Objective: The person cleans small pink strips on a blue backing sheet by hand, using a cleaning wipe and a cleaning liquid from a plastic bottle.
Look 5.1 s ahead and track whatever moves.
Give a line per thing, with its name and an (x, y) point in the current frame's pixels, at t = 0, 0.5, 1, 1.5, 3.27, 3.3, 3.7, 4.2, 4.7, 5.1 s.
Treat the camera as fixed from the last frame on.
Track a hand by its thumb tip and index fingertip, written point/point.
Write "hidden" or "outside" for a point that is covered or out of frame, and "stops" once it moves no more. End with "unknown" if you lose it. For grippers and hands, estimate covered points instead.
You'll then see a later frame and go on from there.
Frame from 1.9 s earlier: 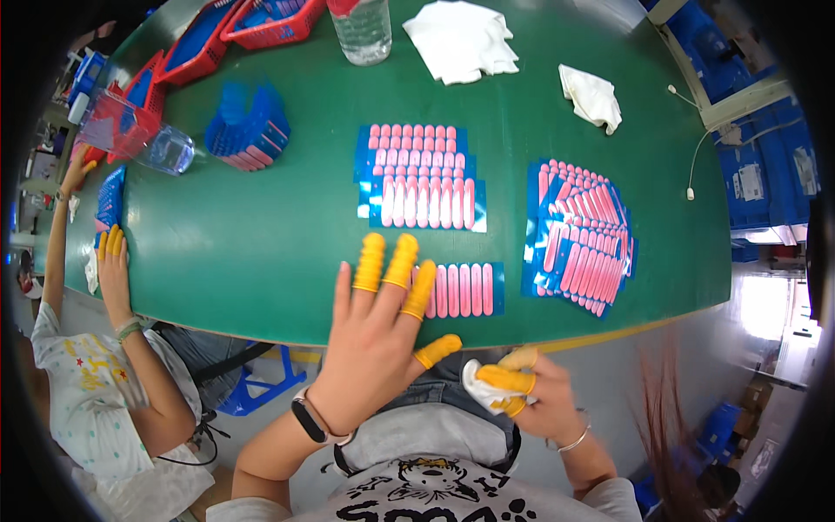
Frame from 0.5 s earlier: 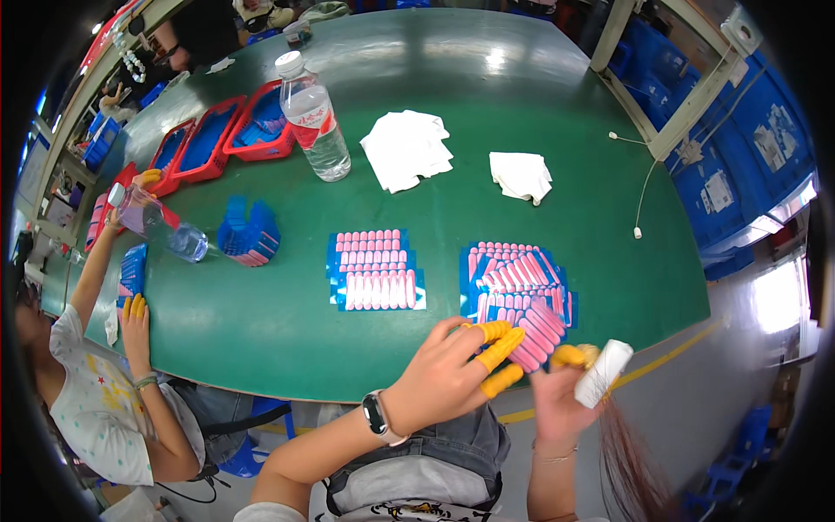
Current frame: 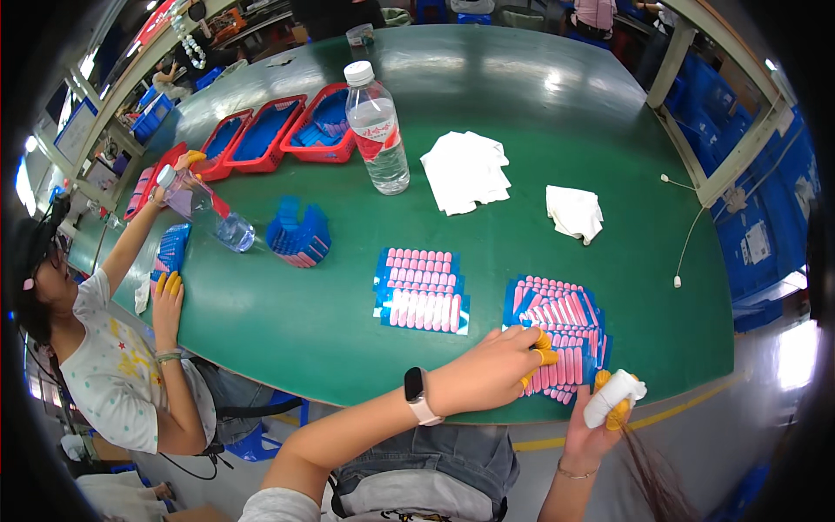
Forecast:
white cleaning wipe: (612, 398) (575, 382) (563, 382) (541, 378) hidden hidden (443, 379) (450, 384) (448, 397) (450, 396)
blue sheet of pink strips: (558, 364) (543, 357) stops
curled stack of blue sheets: (299, 234) (299, 234) (299, 234) (299, 234) (373, 393) (375, 390) (378, 372) (390, 374) (395, 381) (400, 383)
left hand: (527, 378)/(552, 360) (460, 353)/(467, 319) (429, 331)/(427, 285) (331, 274)/(295, 213) (358, 394)/(374, 368) (360, 394)/(374, 367) (371, 391)/(379, 355) (389, 400)/(389, 342) (391, 408)/(387, 341) (387, 400)/(379, 370)
right hand: (627, 402)/(627, 374) (572, 390)/(586, 374) (559, 388)/(572, 375) (538, 385)/(548, 372) (408, 413)/(406, 373) (411, 405)/(409, 369) (411, 394)/(425, 349) (418, 395)/(437, 349) (422, 404)/(438, 348) (421, 398)/(429, 358)

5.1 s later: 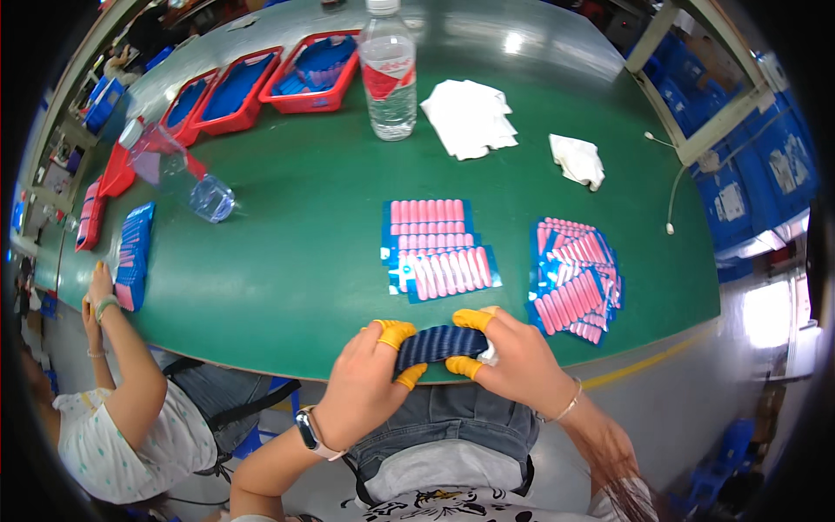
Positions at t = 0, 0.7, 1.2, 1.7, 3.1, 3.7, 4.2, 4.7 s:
white cleaning wipe: (488, 352) (444, 352) (478, 344) (508, 351) (476, 400) (495, 418) (495, 415) (560, 359)
blue sheet of pink strips: (451, 273) (451, 273) (451, 273) (452, 261) (457, 327) stops
curled stack of blue sheets: (440, 346) (292, 229) (282, 227) stops
left hand: (417, 369)/(407, 335) (295, 263)/(272, 229) (270, 258)/(254, 217) (433, 277)/(440, 228) (457, 414)/(464, 379) (482, 440)/(481, 417) (512, 419)/(507, 376) (545, 353)/(553, 330)
right hand: (457, 360)/(460, 314) (430, 350)/(427, 309) (468, 333)/(472, 300) (511, 329)/(515, 299) (486, 386)/(507, 322) (496, 427)/(506, 362) (527, 385)/(525, 343) (618, 363)/(576, 322)

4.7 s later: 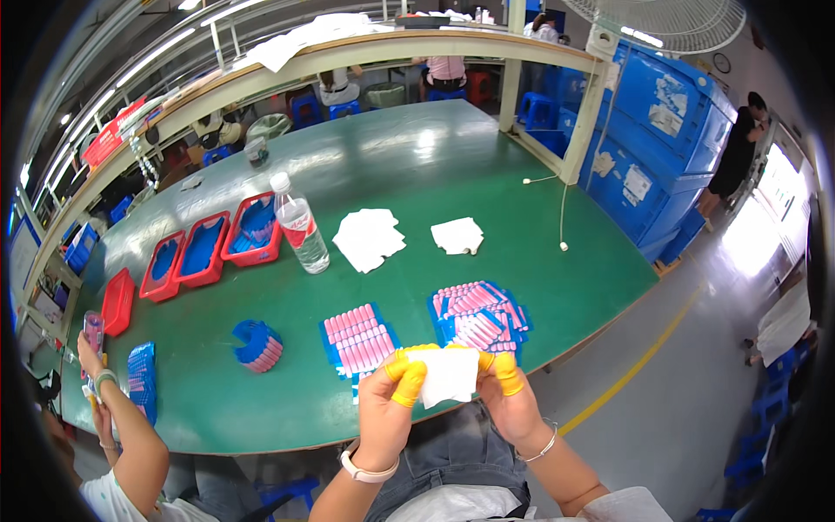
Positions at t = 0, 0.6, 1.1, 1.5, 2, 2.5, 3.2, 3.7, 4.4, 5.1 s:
white cleaning wipe: (445, 375) (443, 362) (470, 347) (480, 344) (387, 412) (388, 427) (386, 430) (391, 425) (390, 429) (387, 420)
clear plastic bottle with red label: (300, 227) (300, 227) (300, 227) (307, 262) (374, 489) (363, 499) (359, 498) (361, 497) (359, 492) (369, 494)
left hand: (426, 372)/(431, 357) (423, 367)/(417, 355) (307, 238)/(245, 234) (330, 272)/(300, 241) (392, 507)/(383, 474) (382, 499)/(382, 483) (373, 491)/(379, 487) (376, 489)/(383, 486) (369, 486)/(376, 483) (382, 489)/(390, 487)
right hand: (493, 362)/(455, 348) (455, 368)/(456, 338) (476, 351)/(477, 332) (491, 346)/(489, 331) (396, 412)/(382, 396) (397, 423)/(380, 419) (396, 425)/(380, 422) (401, 416)/(385, 416) (400, 420)/(384, 421) (399, 415)/(382, 413)

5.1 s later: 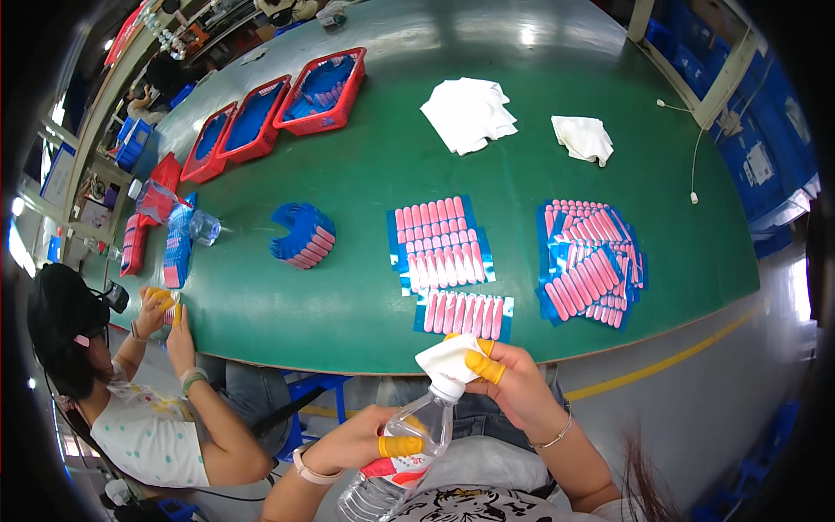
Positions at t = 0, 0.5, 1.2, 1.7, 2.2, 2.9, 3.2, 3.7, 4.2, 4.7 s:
white cleaning wipe: (450, 358) (451, 359) (285, 320) (252, 327) (314, 314) (531, 318) (521, 329) (514, 309) (455, 323) (462, 328)
blue sheet of pink strips: (463, 316) (463, 316) (463, 316) (463, 316) (463, 316) (463, 316) (463, 316) (463, 316) (456, 344) (462, 345)
clear plastic bottle with red label: (402, 452) (407, 446) (370, 454) (394, 466) (312, 439) (311, 192) (314, 151) (345, 196) stops
left hand: (419, 445)/(428, 438) (428, 459)/(418, 430) (385, 474)/(346, 424) (391, 490)/(356, 433) (264, 418)/(282, 404) (328, 183)/(284, 168) (326, 125)/(286, 133) (459, 374)/(434, 324) (490, 411)/(460, 373) (485, 413)/(463, 386)
right hand: (467, 357)/(446, 345) (472, 356)/(449, 343) (298, 310)/(286, 308) (259, 315)/(252, 319) (327, 310)/(313, 300) (551, 314)/(551, 281) (539, 328)/(534, 301) (518, 301)/(509, 273) (476, 336)/(460, 318) (479, 351)/(474, 344)

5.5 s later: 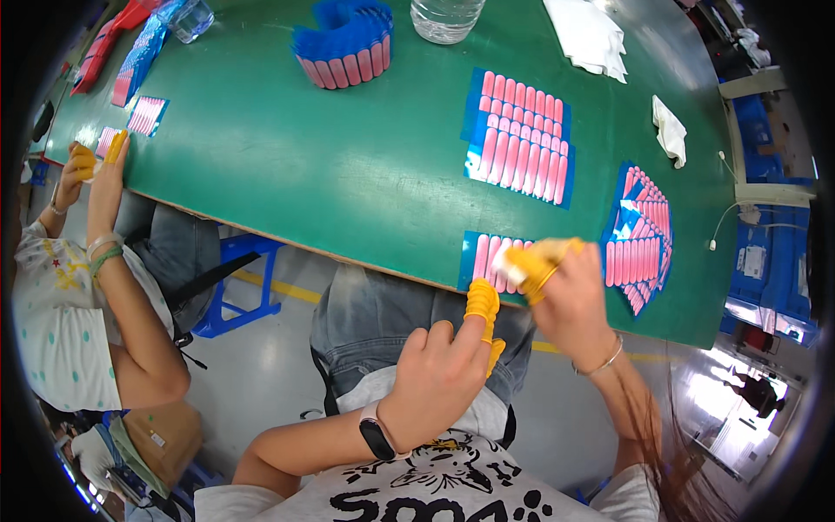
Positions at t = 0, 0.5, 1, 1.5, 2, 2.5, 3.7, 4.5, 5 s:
white cleaning wipe: (509, 265) (541, 261) (509, 282) (503, 281) (503, 279) (464, 267) (563, 255) (523, 330) (621, 352)
blue sheet of pink strips: (504, 264) (512, 266) (513, 263) (513, 261) (510, 260) (495, 261) (513, 263) (513, 285) (605, 306)
left hand: (489, 351)/(464, 351) (486, 354)/(465, 350) (486, 351)/(465, 345) (485, 350)/(466, 336) (485, 349)/(466, 328) (480, 358)/(459, 344) (477, 353)/(460, 334) (463, 301)/(487, 242) (554, 332)/(602, 294)
right hand: (527, 277)/(517, 255) (544, 291)/(539, 272) (530, 300)/(518, 276) (519, 298)/(509, 276) (531, 284)/(526, 266) (500, 264)/(498, 251) (562, 275)/(570, 248) (529, 327)/(529, 297) (635, 358)/(641, 330)

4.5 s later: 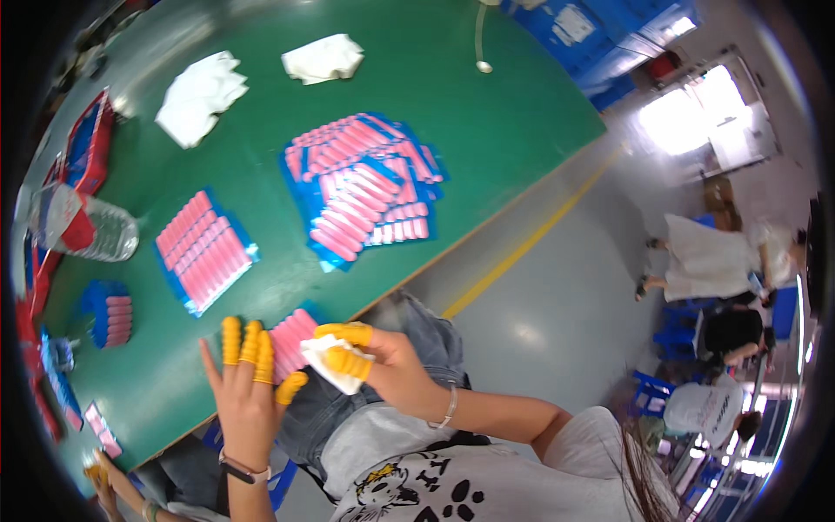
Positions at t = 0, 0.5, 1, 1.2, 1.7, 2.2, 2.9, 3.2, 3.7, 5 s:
white cleaning wipe: (334, 361) (416, 300) (484, 238) (451, 238) (445, 252) (274, 323) (244, 341) (281, 309) (291, 315) (277, 342)
blue sheet of pink strips: (292, 342) (324, 306) (363, 227) (376, 200) (356, 201) stops
blue sheet of pink strips: (215, 269) (215, 269) (215, 269) (215, 269) (215, 269) (258, 330) (276, 339) (283, 337) (276, 336) (276, 335)
left hand: (295, 375)/(257, 332) (346, 345)/(319, 295) (380, 275)/(357, 216) (376, 250)/(359, 186) (231, 323)/(194, 289) (304, 383)/(256, 358) (333, 395)/(285, 376) stops
right hand: (332, 358)/(317, 334) (440, 287)/(420, 257) (514, 236)/(490, 199) (469, 244)/(464, 205) (460, 256)/(456, 224) (294, 335)/(273, 307) (264, 343)/(250, 339) (309, 314)/(286, 308) (318, 314)/(291, 313) (299, 345)/(283, 344)

